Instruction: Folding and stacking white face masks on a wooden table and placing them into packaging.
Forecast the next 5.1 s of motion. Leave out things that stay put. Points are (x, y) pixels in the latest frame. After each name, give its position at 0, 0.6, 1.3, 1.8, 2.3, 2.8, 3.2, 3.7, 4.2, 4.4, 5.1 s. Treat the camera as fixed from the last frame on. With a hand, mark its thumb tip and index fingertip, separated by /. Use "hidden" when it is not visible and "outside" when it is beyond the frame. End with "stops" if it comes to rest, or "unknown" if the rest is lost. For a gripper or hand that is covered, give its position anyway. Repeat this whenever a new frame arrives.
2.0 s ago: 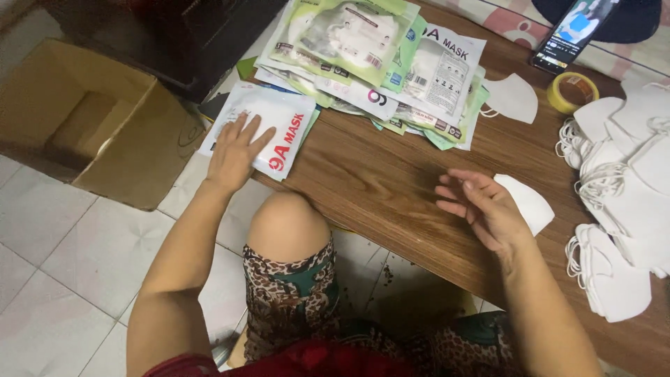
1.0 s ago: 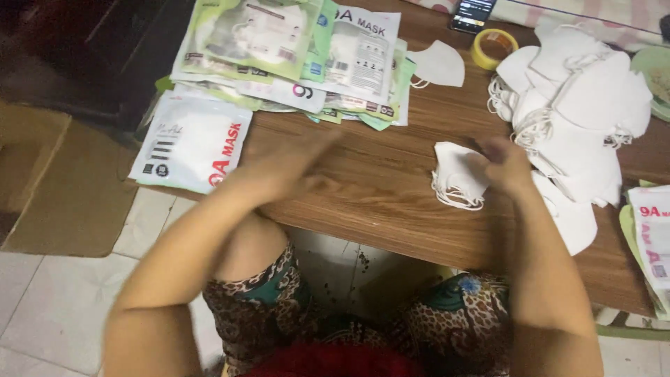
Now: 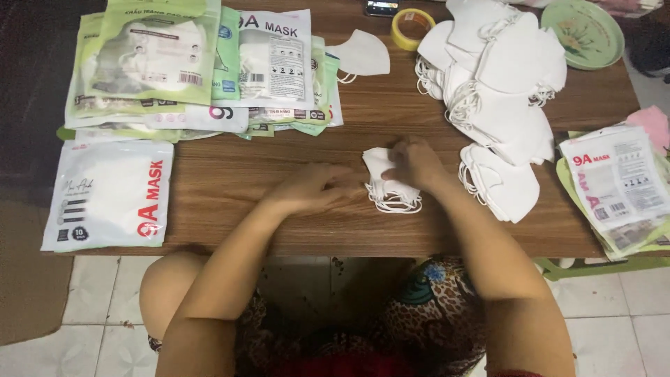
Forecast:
thick stack of white masks: (500, 120) (492, 114) (453, 144) (398, 183) (394, 196) (425, 186) (420, 173) stops
white folded mask: hidden hidden hidden hidden (364, 185) (396, 174) (385, 176) (352, 177) (347, 185) (346, 185) (333, 180)
left hand: (355, 192)/(354, 173) (327, 193)/(335, 169) (317, 194)/(322, 178) (310, 192)/(314, 176) (318, 199)/(319, 182) (320, 200)/(321, 182) (327, 188)/(322, 171) (324, 159)/(330, 156) (328, 162)/(335, 166) (328, 164)/(335, 167) (328, 162)/(334, 161)
right hand: (382, 175)/(389, 158) (488, 114)/(534, 113) (477, 142)/(477, 112) (407, 175)/(414, 144) (375, 186)/(377, 158) (412, 173)/(409, 144) (390, 162)/(389, 156) (376, 161)/(374, 148) (426, 173)/(432, 147) (426, 169)/(433, 145) (377, 184)/(377, 171)

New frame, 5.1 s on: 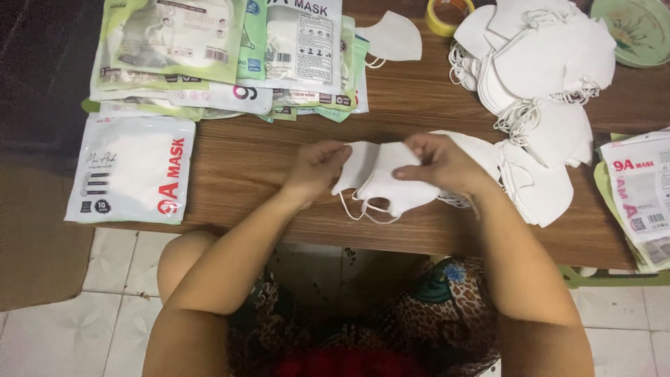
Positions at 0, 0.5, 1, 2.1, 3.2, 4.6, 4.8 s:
white folded mask: (398, 180) (378, 186) (371, 183) (361, 173) hidden hidden hidden
white folded mask: hidden hidden hidden hidden (377, 185) (365, 179) (365, 179)
right hand: (399, 175)/(400, 161) (378, 173)/(380, 169) (379, 171)/(380, 163) (461, 156)/(469, 132) (379, 170)/(382, 166) (457, 158)/(459, 137) (459, 157)/(462, 141)

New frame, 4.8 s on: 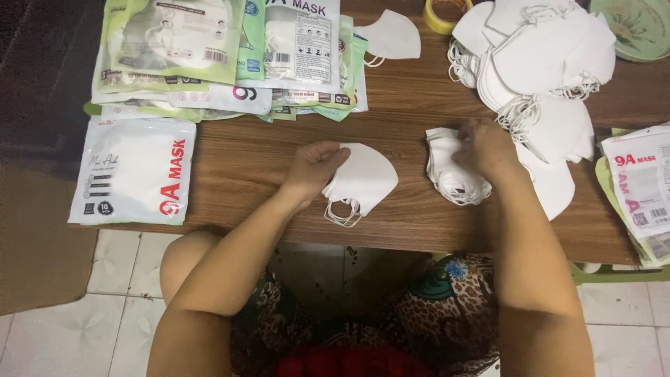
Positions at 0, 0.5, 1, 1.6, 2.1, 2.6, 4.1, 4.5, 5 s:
white folded mask: (364, 177) (348, 173) hidden hidden hidden hidden hidden hidden hidden
white folded mask: hidden (392, 180) (373, 183) (366, 173) (368, 173) (369, 174) hidden hidden hidden
left hand: (349, 150)/(351, 149) (350, 148)/(352, 149) (356, 155)/(355, 152) (354, 155)/(351, 126) (345, 159)/(353, 150) (350, 161)/(358, 152) (358, 152)/(360, 157) stops
right hand: (458, 154)/(462, 138) (395, 158)/(394, 151) (371, 162)/(376, 163) (371, 171)/(373, 163) (449, 155)/(451, 136) (450, 153)/(456, 129) (395, 151)/(395, 144) (453, 154)/(453, 134) (449, 149)/(451, 128)

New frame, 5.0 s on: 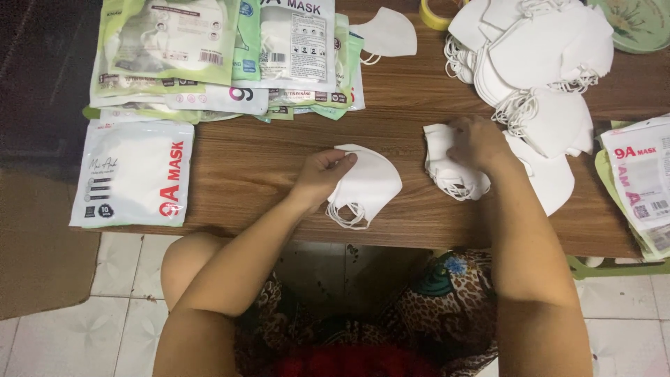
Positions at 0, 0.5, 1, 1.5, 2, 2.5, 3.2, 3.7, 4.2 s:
white folded mask: (367, 181) (367, 181) (366, 181) (354, 178) hidden hidden hidden hidden hidden
white folded mask: hidden hidden (452, 162) (405, 181) (379, 185) (373, 185) (370, 181) (369, 182) (365, 179)
right hand: (448, 146)/(450, 124) (450, 150)/(449, 128) (451, 152)/(450, 139) (401, 161)/(400, 152) (374, 164)/(378, 162) (375, 159)/(375, 156) (457, 153)/(456, 137) (456, 150)/(456, 132) (449, 130)/(452, 124)

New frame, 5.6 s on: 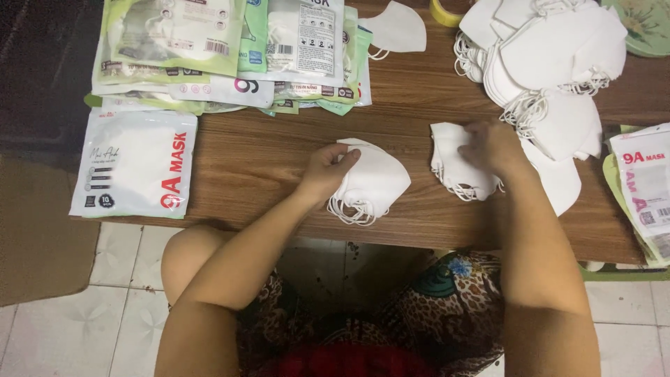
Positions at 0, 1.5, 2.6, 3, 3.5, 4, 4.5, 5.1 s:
white folded mask: hidden (459, 157) (371, 178) stops
left hand: (356, 150)/(358, 153) (348, 157)/(355, 137) (363, 147)/(359, 151) stops
right hand: (463, 149)/(465, 130) (465, 152)/(472, 141) (419, 133)/(424, 124) (451, 144)/(471, 117) (455, 141)/(468, 124) (455, 142)/(462, 124) (454, 143)/(459, 123) (453, 142)/(460, 119)

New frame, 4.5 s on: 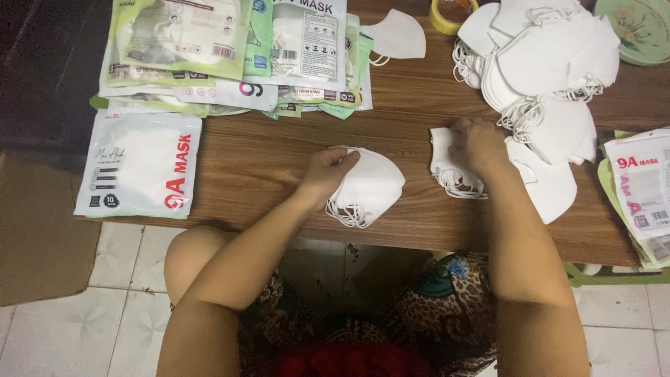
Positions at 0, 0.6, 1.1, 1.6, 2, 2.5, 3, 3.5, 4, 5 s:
white folded mask: (370, 182) (370, 182) (367, 181) (350, 181) hidden hidden hidden hidden hidden hidden
white folded mask: hidden (455, 154) (450, 147) (396, 178) (384, 182) (381, 185) (372, 181) (367, 182) (366, 180) hidden
white folded mask: hidden hidden hidden hidden hidden hidden hidden hidden (448, 149) (384, 182)
right hand: (453, 148)/(457, 129) (451, 148)/(458, 125) (456, 131)/(458, 125) (391, 155)/(389, 153) (378, 163)/(380, 163) (375, 168)/(378, 167) (447, 148)/(456, 125) (443, 152)/(448, 126) (453, 132)/(454, 124) (380, 163)/(384, 163)

